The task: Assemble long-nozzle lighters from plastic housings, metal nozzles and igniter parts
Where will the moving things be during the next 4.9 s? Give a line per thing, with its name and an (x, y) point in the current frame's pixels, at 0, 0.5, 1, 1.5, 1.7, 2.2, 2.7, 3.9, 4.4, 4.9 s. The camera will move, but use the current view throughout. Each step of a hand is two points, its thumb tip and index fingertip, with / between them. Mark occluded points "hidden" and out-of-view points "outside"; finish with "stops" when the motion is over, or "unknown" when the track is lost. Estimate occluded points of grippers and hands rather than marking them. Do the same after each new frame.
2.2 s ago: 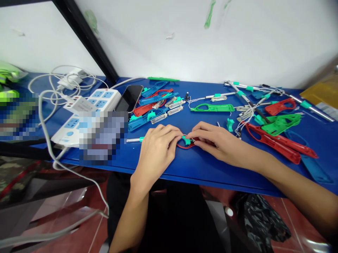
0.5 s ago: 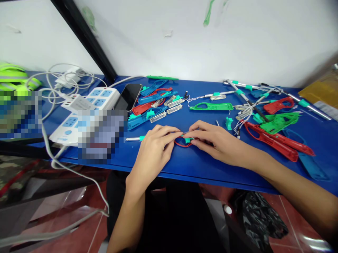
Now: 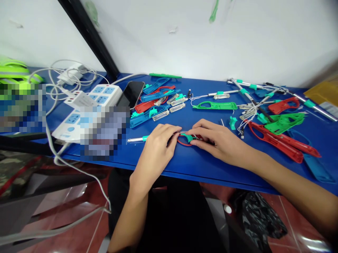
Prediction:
red lighter housing half: (192, 139) (193, 141) (195, 143) (196, 142) (196, 141) (194, 141) (197, 145) (192, 144) stops
metal nozzle with teal collar: (145, 139) (146, 138) (147, 139) (148, 140) (147, 140) (149, 144) (144, 145) (146, 149) (143, 146) (143, 146)
left hand: (179, 133)/(186, 131) (181, 136)/(191, 137) (185, 140)/(192, 140) (189, 142)/(193, 138) (192, 144)/(191, 133) (193, 145)/(192, 136) (178, 145)/(180, 139) (175, 141)/(178, 139) (172, 141)/(174, 137) (173, 141)/(175, 140)
right hand: (192, 141)/(184, 139) (191, 140)/(189, 138) (193, 141)/(188, 139) (195, 137)/(195, 138) (195, 137)/(195, 138) (196, 139)/(194, 139) (191, 151)/(188, 145) (189, 150)/(176, 139) (191, 150)/(175, 142) (190, 150)/(174, 139)

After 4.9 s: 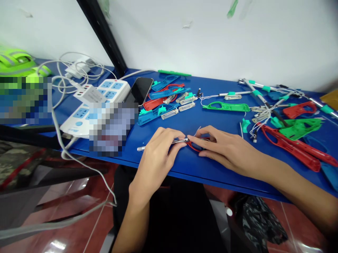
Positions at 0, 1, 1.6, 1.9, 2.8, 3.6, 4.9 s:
red lighter housing half: (201, 145) (201, 146) (203, 146) (203, 146) (204, 147) (208, 148) (204, 143)
metal nozzle with teal collar: (153, 145) (153, 147) (153, 144) (156, 142) (157, 144) (160, 142) (155, 142)
right hand: (201, 152)/(184, 139) (200, 152)/(184, 137) (203, 155)/(187, 141) (200, 155)/(186, 142) (198, 155)/(184, 140) (208, 135)/(202, 138) (209, 142)/(205, 144)

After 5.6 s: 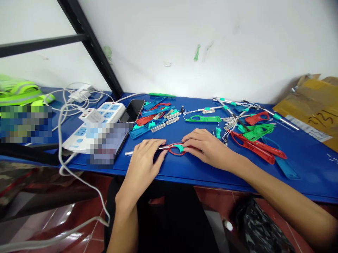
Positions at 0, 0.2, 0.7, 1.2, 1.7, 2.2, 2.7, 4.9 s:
red lighter housing half: (184, 150) (187, 149) (194, 149) stops
tangle of white igniter wires: (231, 124) (231, 124) (231, 124) (231, 124) (231, 124) (234, 126) (229, 117) (227, 123)
left hand: (166, 150)/(167, 142) (168, 149)/(168, 142) (155, 127)/(154, 124) (185, 135)/(184, 134) (183, 136)/(183, 137) (181, 132)/(183, 131) (185, 135)/(188, 136) (197, 144)/(200, 137)
right hand: (184, 150)/(182, 149) (185, 147)/(182, 146) (203, 120)/(198, 121) (237, 111)/(233, 113) (221, 114)/(216, 116) (229, 128)/(226, 128) (230, 102)/(229, 97) (275, 112)/(275, 110)

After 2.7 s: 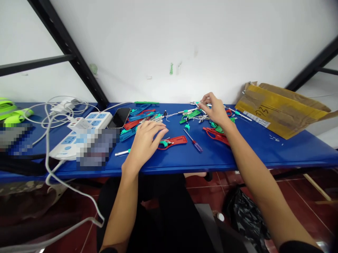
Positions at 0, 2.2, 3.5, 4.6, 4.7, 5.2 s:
clear lighter fuel tank: hidden (176, 131) (167, 145) stops
left hand: (166, 130)/(169, 131) (175, 135)/(178, 130) (171, 145)/(174, 142) stops
right hand: (199, 104)/(198, 100) (235, 109)/(235, 108) (175, 140)/(174, 144) (175, 141)/(174, 146) stops

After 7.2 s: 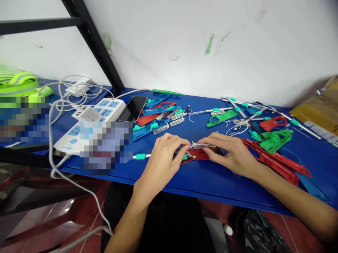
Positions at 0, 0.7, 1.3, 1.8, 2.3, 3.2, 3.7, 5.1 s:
metal nozzle with teal collar: (142, 157) (142, 157) (142, 157) (142, 157) (142, 157) (139, 159) (139, 158) (137, 162)
left hand: (188, 146)/(191, 148) (188, 146)/(191, 149) (189, 148)/(191, 151) (190, 149)/(193, 149) (191, 150)/(193, 151) (183, 163)/(184, 152) (182, 161)/(183, 150) (183, 161)/(182, 156)

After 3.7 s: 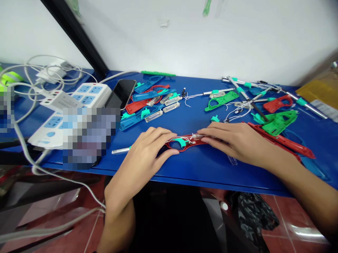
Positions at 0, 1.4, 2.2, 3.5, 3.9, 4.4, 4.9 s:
metal nozzle with teal collar: (129, 149) (127, 153) (128, 150) (127, 151) (125, 157) (132, 142) (134, 143)
clear lighter fuel tank: (203, 136) (201, 136) (207, 134) (197, 140) (198, 140) (200, 140) (201, 139)
left hand: (178, 149)/(178, 138) (178, 150)/(178, 144) (179, 150)/(178, 141) (177, 152)/(175, 144) (176, 152)/(171, 148) (178, 147)/(175, 141) (165, 141)/(168, 137)
right hand: (206, 140)/(196, 134) (203, 136)/(195, 133) (205, 138)/(190, 137) (187, 148)/(178, 142) (188, 149)/(179, 144) (189, 146)/(184, 141) (189, 149)/(183, 140)

